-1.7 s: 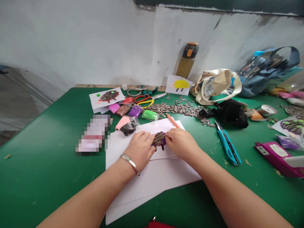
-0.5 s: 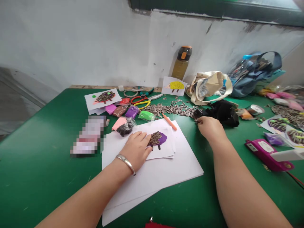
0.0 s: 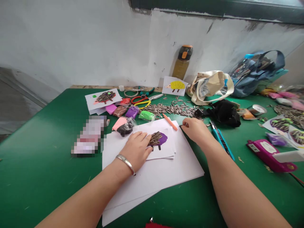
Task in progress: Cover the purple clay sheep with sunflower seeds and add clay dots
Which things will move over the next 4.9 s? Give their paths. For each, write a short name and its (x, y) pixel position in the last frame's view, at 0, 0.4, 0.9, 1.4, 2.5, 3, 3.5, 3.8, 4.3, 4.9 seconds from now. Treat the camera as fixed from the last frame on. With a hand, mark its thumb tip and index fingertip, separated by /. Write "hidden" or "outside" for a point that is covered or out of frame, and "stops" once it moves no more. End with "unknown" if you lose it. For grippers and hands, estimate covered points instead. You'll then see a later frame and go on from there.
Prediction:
striped sunflower seed: (181, 125) (181, 125) (164, 134) (160, 138) (159, 139) hidden hidden hidden hidden hidden
striped sunflower seed: hidden hidden hidden hidden (181, 126) (181, 126) (181, 126) (183, 126) (178, 128) (169, 131)
left hand: (152, 147)/(153, 137) (152, 147)/(152, 137) (152, 147)/(153, 141) (152, 147)/(154, 141) (152, 147)/(153, 140) (152, 147)/(153, 141) (152, 147)/(153, 141) (152, 145)/(153, 136) (155, 144)/(157, 138) (159, 143)/(159, 139)
right hand: (186, 126)/(184, 127) (188, 127)/(182, 125) (168, 135)/(164, 137) (165, 136)/(161, 139) (164, 138)/(162, 143) (167, 137)/(168, 146) (166, 138)/(166, 145) (180, 126)/(177, 129) (181, 127)/(179, 129) (170, 132)/(166, 133)

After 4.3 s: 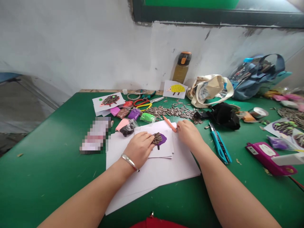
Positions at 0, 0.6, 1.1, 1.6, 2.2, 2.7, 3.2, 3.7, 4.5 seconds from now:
striped sunflower seed: (177, 129) (166, 132) (162, 137) (160, 137) hidden hidden hidden hidden hidden
left hand: (153, 144)/(156, 139) (158, 144)/(158, 140) (156, 143)/(157, 137) (156, 142)/(158, 139) (156, 143)/(157, 139) (156, 142)/(157, 139) (156, 142)/(157, 138) (153, 139)/(154, 140) (149, 138)/(150, 140)
right hand: (180, 128)/(178, 131) (168, 133)/(165, 134) (167, 138)/(163, 143) (166, 139)/(163, 143) (166, 139)/(165, 142) (167, 139)/(167, 146) (167, 138)/(167, 144) (166, 140)/(167, 147) (166, 136)/(160, 136)

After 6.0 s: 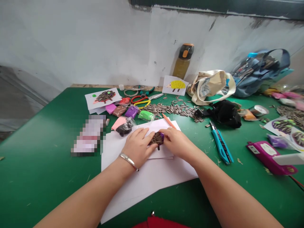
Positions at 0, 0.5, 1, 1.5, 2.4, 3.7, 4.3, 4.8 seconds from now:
striped sunflower seed: hidden hidden hidden hidden (159, 117) (161, 131) stops
right hand: (166, 137)/(160, 139) (170, 131)/(164, 128) (161, 118)/(158, 121) (153, 117)/(149, 117) (162, 118)/(160, 120) (165, 132)/(162, 134) (165, 132)/(162, 134) (165, 133)/(164, 137)

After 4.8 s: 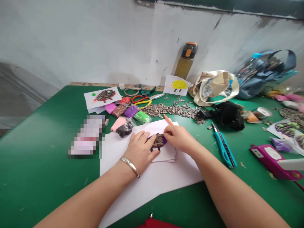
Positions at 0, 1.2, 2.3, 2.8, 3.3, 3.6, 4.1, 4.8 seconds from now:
right hand: (167, 134)/(166, 138) (167, 132)/(165, 137) (160, 139)/(153, 142) (160, 139)/(152, 142) unknown

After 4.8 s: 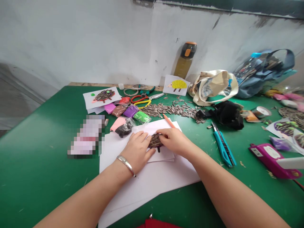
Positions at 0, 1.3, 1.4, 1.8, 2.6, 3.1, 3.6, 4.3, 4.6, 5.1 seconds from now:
orange pen-shaped tool: (169, 122) (169, 122) (169, 122) (172, 118) hidden hidden (182, 120) stops
striped sunflower seed: hidden hidden hidden hidden hidden hidden (168, 132) (164, 135) stops
right hand: (164, 136)/(155, 135) (168, 126)/(166, 118) (170, 125)/(168, 120) (176, 120)/(177, 124) (173, 115)/(171, 118) (173, 118)/(169, 118) (172, 129)/(170, 131) (168, 135)/(164, 135) (169, 135)/(164, 135) (167, 135)/(162, 137)

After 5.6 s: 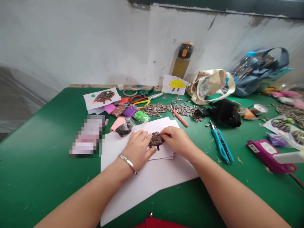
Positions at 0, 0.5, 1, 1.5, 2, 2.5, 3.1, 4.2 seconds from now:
striped sunflower seed: hidden hidden hidden hidden hidden hidden (196, 121) (166, 135)
right hand: (164, 135)/(160, 136) (168, 135)/(168, 142) (167, 136)/(167, 143) (167, 135)/(164, 140) (165, 135)/(158, 133) (160, 132)/(155, 133) (199, 120)/(196, 121) (170, 135)/(166, 136)

